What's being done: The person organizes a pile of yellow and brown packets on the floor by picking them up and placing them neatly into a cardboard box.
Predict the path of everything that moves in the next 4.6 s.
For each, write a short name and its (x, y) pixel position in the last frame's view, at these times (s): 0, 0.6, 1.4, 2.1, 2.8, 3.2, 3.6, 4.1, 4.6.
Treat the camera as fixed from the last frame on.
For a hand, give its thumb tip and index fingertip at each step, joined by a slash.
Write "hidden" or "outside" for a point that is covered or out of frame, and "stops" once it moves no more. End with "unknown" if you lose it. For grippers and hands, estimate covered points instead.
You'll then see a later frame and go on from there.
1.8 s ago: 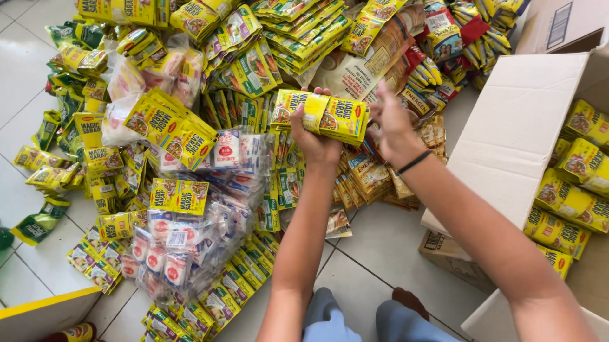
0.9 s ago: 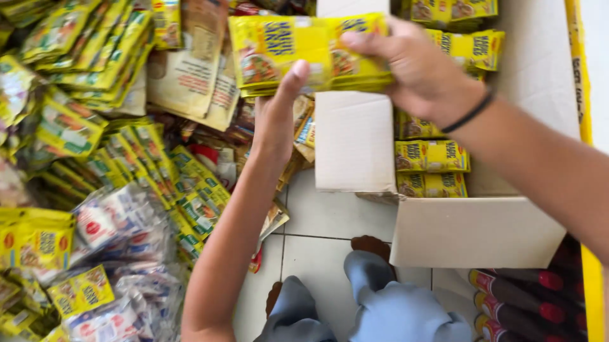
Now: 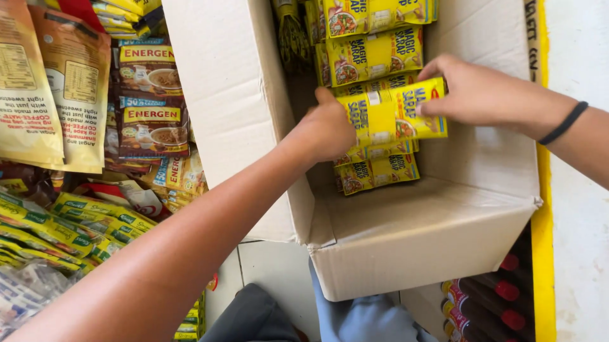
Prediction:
yellow Magic Sarap sachet bundle: (392, 114) (383, 158) (375, 159) (393, 160) stops
left hand: (350, 133)/(322, 99) (360, 178)/(342, 147) (349, 143)/(317, 134) (357, 143)/(316, 130) (323, 106)/(328, 137) (312, 97)/(299, 127) (320, 64)/(312, 83) (307, 46)/(297, 70) outside
right hand: (418, 114)/(426, 81) (422, 170)/(406, 140) (421, 163)/(411, 158) (406, 142)/(375, 130) (405, 143)/(391, 127) (407, 147)/(391, 131) (409, 155)/(394, 139) (434, 138)/(413, 121) unknown

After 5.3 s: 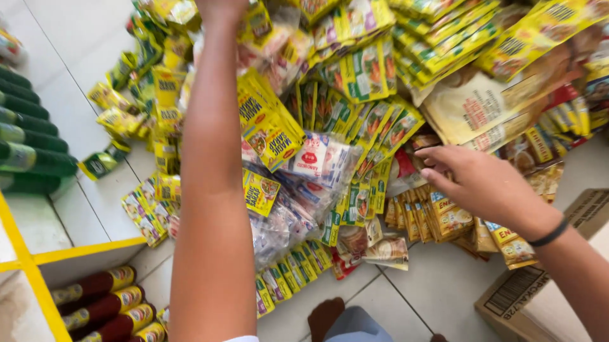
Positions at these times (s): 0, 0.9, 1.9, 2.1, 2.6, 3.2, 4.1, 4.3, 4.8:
yellow Magic Sarap sachet bundle: hidden outside (411, 141) (418, 130) (391, 125) (400, 132) (411, 133) (419, 128) (465, 127)
right hand: (426, 172)/(424, 153) (433, 138)/(432, 109) (429, 146)/(448, 107) (440, 135)/(433, 117) (383, 162)/(420, 100) (391, 169)/(441, 106) (412, 142)/(420, 134) (422, 133)/(428, 133) (471, 131)/(460, 125)

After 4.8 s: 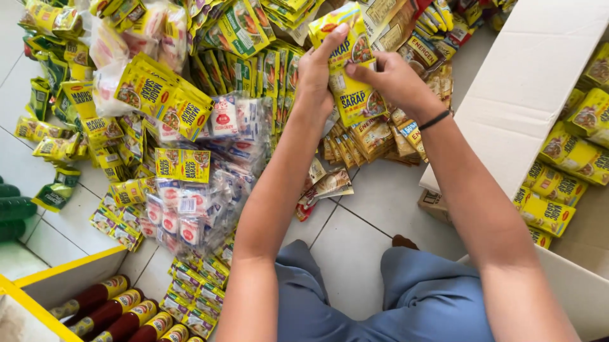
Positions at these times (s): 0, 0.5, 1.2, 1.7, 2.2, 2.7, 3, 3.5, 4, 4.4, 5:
yellow Magic Sarap sachet bundle: (348, 65) (356, 66) (346, 69) (342, 98) (365, 95) (389, 89) (380, 89) (385, 91) (459, 97) outside (546, 189)
left hand: (344, 30)/(348, 28) (341, 27)/(349, 28) (338, 36)/(336, 47) (348, 81)/(343, 77) (339, 77)/(347, 72) (369, 74)/(374, 75) (360, 74)/(360, 71) (369, 78)/(369, 74) (425, 76)/(426, 66) outside (531, 168)/(520, 172)
right hand: (349, 67)/(346, 65) (350, 77)/(349, 69) (343, 102)/(366, 40) (351, 123)/(363, 75) (398, 78)/(391, 69) (423, 64)/(408, 72) (410, 71)/(415, 63) (407, 94)/(419, 58) (509, 95)/(506, 76) outside (574, 195)/(596, 188)

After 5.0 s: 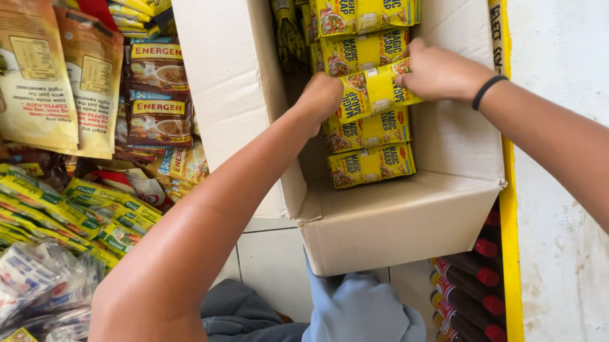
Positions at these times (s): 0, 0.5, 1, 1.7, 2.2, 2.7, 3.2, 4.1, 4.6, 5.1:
yellow Magic Sarap sachet bundle: (373, 92) (398, 99) (403, 30) (358, 81) (356, 84) (353, 87) (352, 91) hidden hidden hidden
left hand: (340, 87)/(344, 91) (372, 39)/(348, 19) (370, 26)/outside (332, 97)/(307, 80) (333, 90)/(313, 79) (334, 97)/(324, 88) (348, 83)/(344, 80) outside unknown
right hand: (398, 80)/(416, 54) (381, 89)/(367, 37) outside (397, 64)/(401, 41) (395, 82)/(391, 62) (392, 80)/(390, 66) (375, 97)/(369, 87) outside outside outside

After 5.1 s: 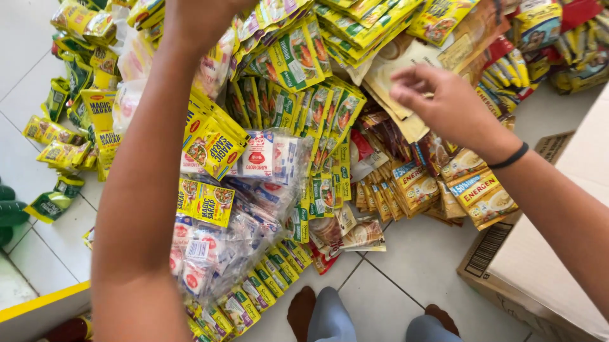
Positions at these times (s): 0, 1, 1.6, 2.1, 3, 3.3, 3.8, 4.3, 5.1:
yellow Magic Sarap sachet bundle: hidden (399, 130) (417, 133) outside outside (588, 308) (595, 312) (583, 307) (579, 323)
right hand: (396, 98)/(396, 87) (433, 101)/(422, 99) (461, 88)/(432, 102) (596, 226)/outside outside outside/(608, 303) (539, 302)/(525, 289) (516, 262)/(490, 253) (524, 258)/(522, 248)

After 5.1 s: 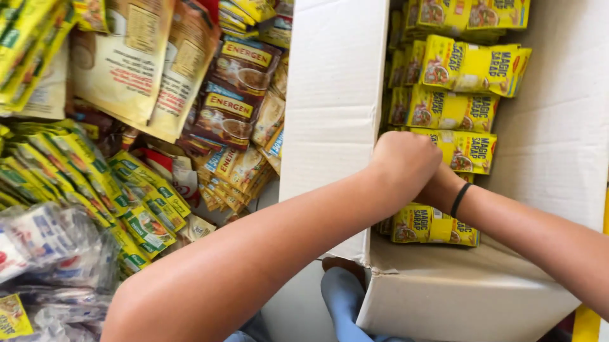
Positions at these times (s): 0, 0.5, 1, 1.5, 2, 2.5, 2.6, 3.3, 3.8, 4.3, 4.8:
yellow Magic Sarap sachet bundle: hidden hidden hidden outside outside outside outside (78, 157) (88, 214) (103, 231) (86, 231)
left hand: (417, 164)/(419, 165) (391, 188)/(399, 176) (77, 183)/(82, 180) outside outside outside outside (44, 184)/(56, 160) outside/(6, 194) (73, 205)/(76, 186) (57, 213)/(66, 184)
right hand: (394, 177)/(390, 167) (416, 185)/(418, 179) (267, 140)/(292, 134) outside outside outside outside (110, 135)/(114, 124) (144, 183)/(157, 172) (95, 248)/(55, 207) (69, 232)/(64, 194)

